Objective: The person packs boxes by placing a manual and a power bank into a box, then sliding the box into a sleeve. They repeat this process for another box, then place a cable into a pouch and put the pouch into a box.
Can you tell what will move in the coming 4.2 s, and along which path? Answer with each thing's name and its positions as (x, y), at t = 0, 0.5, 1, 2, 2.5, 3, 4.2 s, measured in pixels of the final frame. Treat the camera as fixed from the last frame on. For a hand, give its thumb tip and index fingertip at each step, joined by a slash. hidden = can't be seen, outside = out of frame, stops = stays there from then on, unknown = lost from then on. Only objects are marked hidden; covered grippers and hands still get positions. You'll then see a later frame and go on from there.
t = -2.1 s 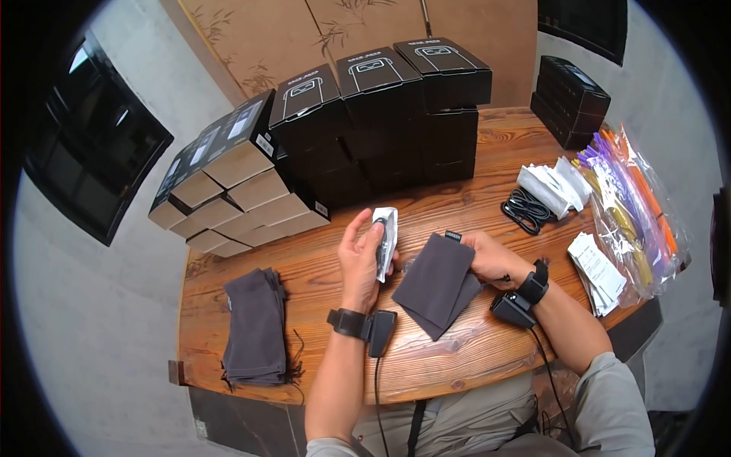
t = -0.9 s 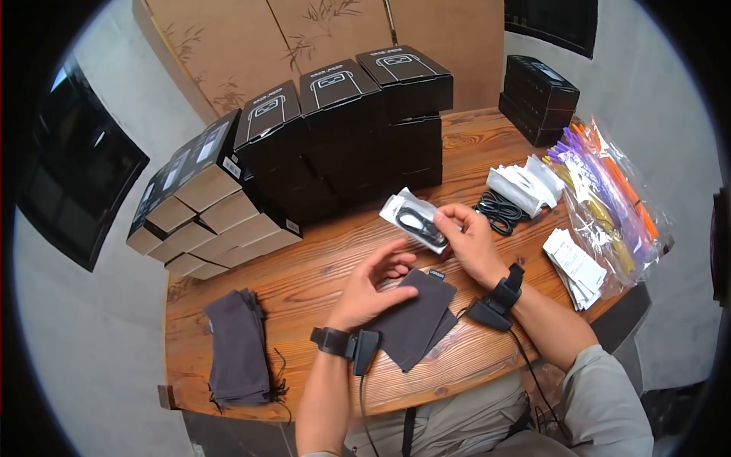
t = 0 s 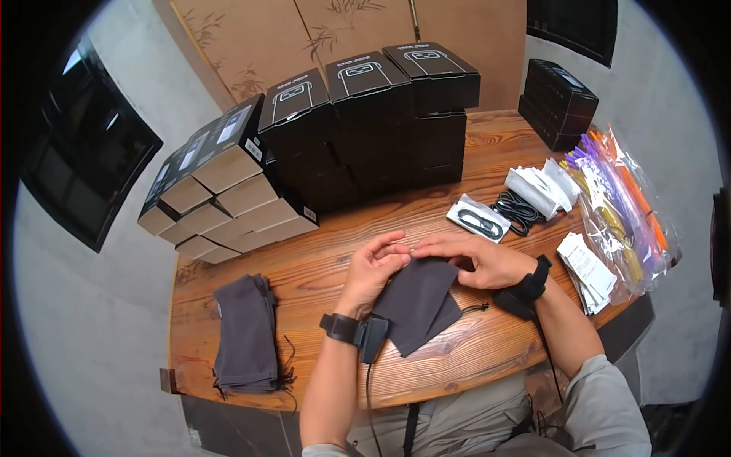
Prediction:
gray drawstring pouch: (417, 303) (420, 273) (423, 273) (420, 270) (417, 269) (416, 268) (285, 310)
left hand: (407, 257)/(402, 233) (390, 238)/(403, 230) (403, 246)/(410, 238) (400, 242)/(400, 224) (398, 241)/(398, 222) (395, 240)/(397, 221) (255, 277)/(258, 260)
right hand: (459, 272)/(419, 258) (449, 224)/(442, 228) (455, 214)/(446, 213) (457, 211)/(444, 216) (446, 218)/(447, 236) (445, 217)/(443, 231) (447, 220)/(439, 225)

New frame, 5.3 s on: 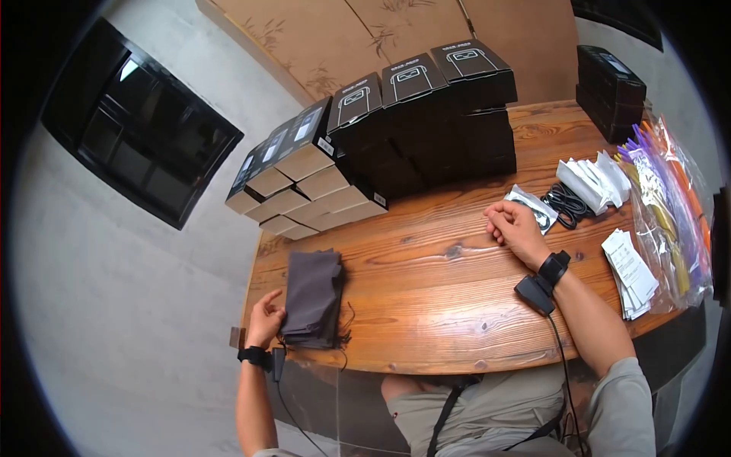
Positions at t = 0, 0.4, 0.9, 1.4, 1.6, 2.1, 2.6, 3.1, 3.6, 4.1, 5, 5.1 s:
black cable in white packet: (532, 208) (532, 208) (532, 208) (532, 208) (532, 208) (532, 208) (548, 208) (561, 203) stops
left hand: (283, 311)/(280, 291) (293, 300)/(282, 285) (334, 302)/(292, 272) (331, 308)/(291, 271) (325, 289)/(293, 255) outside outside outside (439, 244)/(434, 234) (422, 233)/(419, 229) stops

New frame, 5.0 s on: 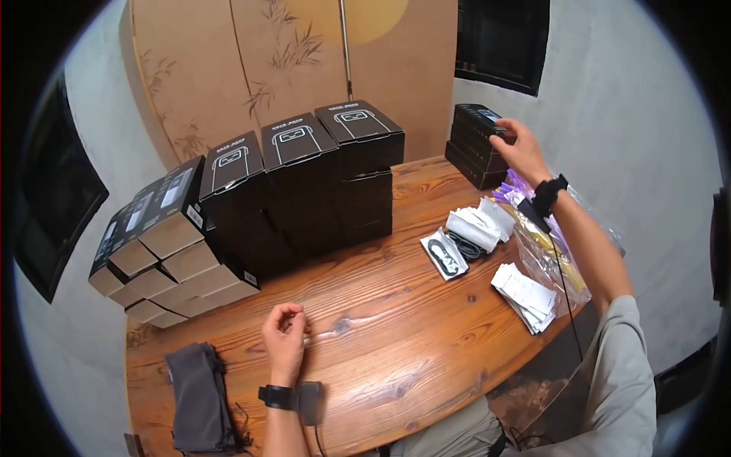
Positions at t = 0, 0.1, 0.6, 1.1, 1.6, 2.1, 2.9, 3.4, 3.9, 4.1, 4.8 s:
black printed box sleeve: (482, 122) (486, 122) (487, 124) (506, 131) (464, 265) (343, 312) (330, 329) (332, 336) (334, 337) (332, 342) (316, 340)
left hand: (302, 313)/(302, 311) (303, 312)/(302, 310) (303, 311)/(302, 309) (303, 312)/(303, 309) (292, 310)/(293, 310) (268, 311)/(275, 309) (263, 308)/(269, 323) (258, 309)/(269, 332) (253, 309)/(270, 334) (244, 313)/(265, 336) (217, 329)/(243, 347)
right hand: (493, 139)/(499, 125) (499, 133)/(511, 120) (488, 136)/(514, 121) (519, 134)/(533, 119) (515, 330)/(515, 260) (372, 383)/(363, 319) (382, 366)/(353, 318) (386, 375)/(351, 317) (378, 362)/(354, 318) (380, 359)/(354, 321) (378, 352)/(351, 320)

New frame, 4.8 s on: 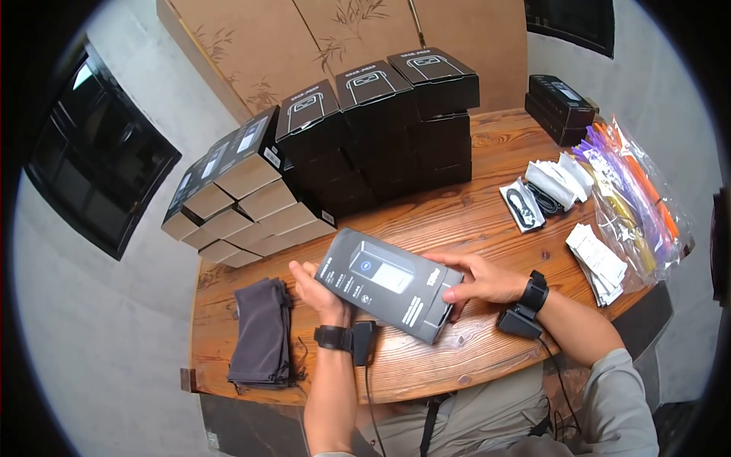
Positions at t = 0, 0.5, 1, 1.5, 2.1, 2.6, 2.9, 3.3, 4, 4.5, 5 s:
black printed box sleeve: (387, 281) (397, 273) (384, 268) (386, 273) (377, 265) (343, 283) (350, 285) (382, 283) (382, 287) (371, 296) (190, 239)
black box with robot drawing: hidden hidden (449, 300) (457, 319) (475, 302) (504, 263) (470, 248) (446, 256) stops
left hand: (289, 263)/(313, 281) (334, 246)/(337, 263) (324, 246)/(331, 263) (328, 246)/(333, 262) (317, 247)/(325, 256) (298, 253)/(321, 247) (299, 249)/(325, 247) (318, 243)/(336, 247) (360, 312)/(318, 277) (352, 348)/(347, 331) (183, 309)/(192, 310)
right hand: (445, 293)/(422, 259) (447, 279)/(433, 254) (460, 289)/(444, 264) (461, 307)/(434, 264) (509, 289)/(470, 261) (567, 250)/(505, 231) (516, 237)/(491, 223) (479, 256)/(467, 235) (474, 247)/(464, 238) stops

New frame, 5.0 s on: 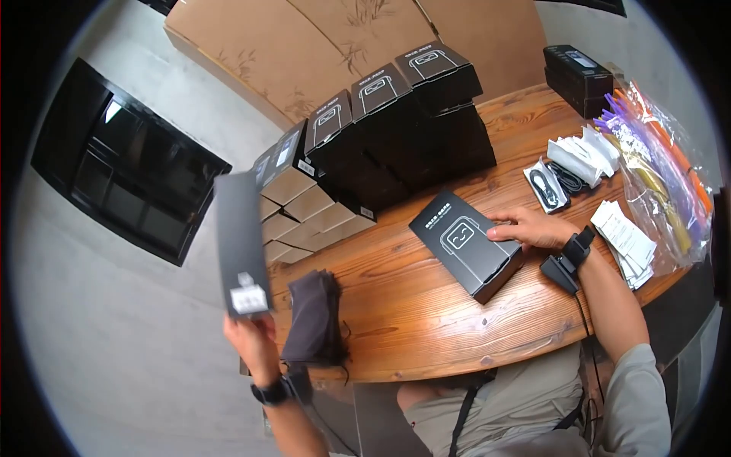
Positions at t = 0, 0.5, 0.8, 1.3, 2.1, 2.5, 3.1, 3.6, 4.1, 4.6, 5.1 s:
black printed box sleeve: (241, 243) (253, 157) (273, 146) (271, 150) stops
black box with robot drawing: (465, 241) (466, 241) (467, 240) (467, 241) (439, 246) (440, 248) (435, 258) (442, 271) (451, 285) stops
left hand: (238, 298)/(246, 299) (227, 192)/(236, 199) (241, 175)/(250, 182) (240, 180)/(243, 184) (418, 251)/(401, 215) (420, 275)/(398, 219) (398, 259)/(392, 223) (396, 244)/(404, 248) (405, 248)/(411, 251) (402, 245)/(407, 259) (405, 246)/(407, 262)
right hand: (489, 233)/(484, 222) (490, 233)/(482, 222) (490, 234)/(482, 224) (489, 234)/(482, 223) (483, 255)/(470, 227) (486, 273)/(464, 230) (482, 278)/(461, 241) (465, 303)/(448, 275) (479, 265)/(499, 251) (466, 299)/(463, 285) (465, 307)/(465, 304)

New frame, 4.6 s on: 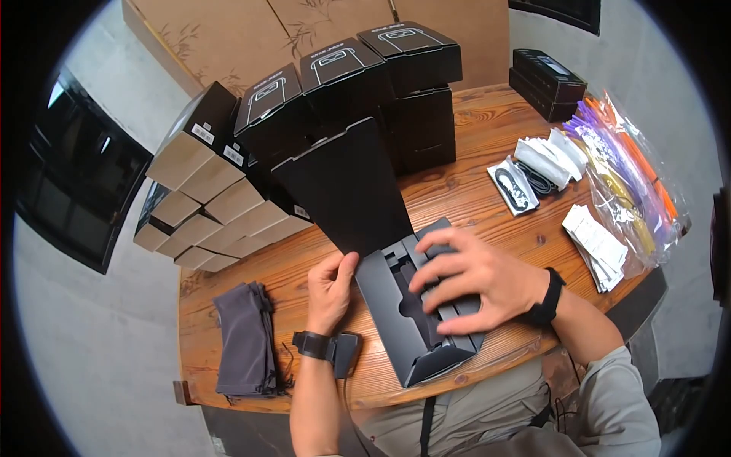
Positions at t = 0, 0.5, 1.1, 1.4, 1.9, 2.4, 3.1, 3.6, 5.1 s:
gray drawstring pouch: (416, 305) (416, 305) (435, 310) (432, 312) (434, 307) (440, 305) (438, 285) (473, 198) (454, 214)
left hand: (353, 253)/(358, 270) (356, 254)/(358, 273) (358, 258)/(364, 262) (358, 258)/(365, 260) (359, 256)/(362, 272) (360, 256)/(362, 274) (356, 256)/(360, 264) (345, 250)/(345, 274) (343, 250)/(342, 273)
right hand: (447, 321)/(442, 303) (443, 329)/(439, 323) (455, 331)/(443, 316) (459, 332)/(439, 322) (457, 328)/(439, 315) (463, 321)/(449, 310) (452, 253)/(447, 258) (499, 174)/(485, 177) (462, 220)/(451, 201)

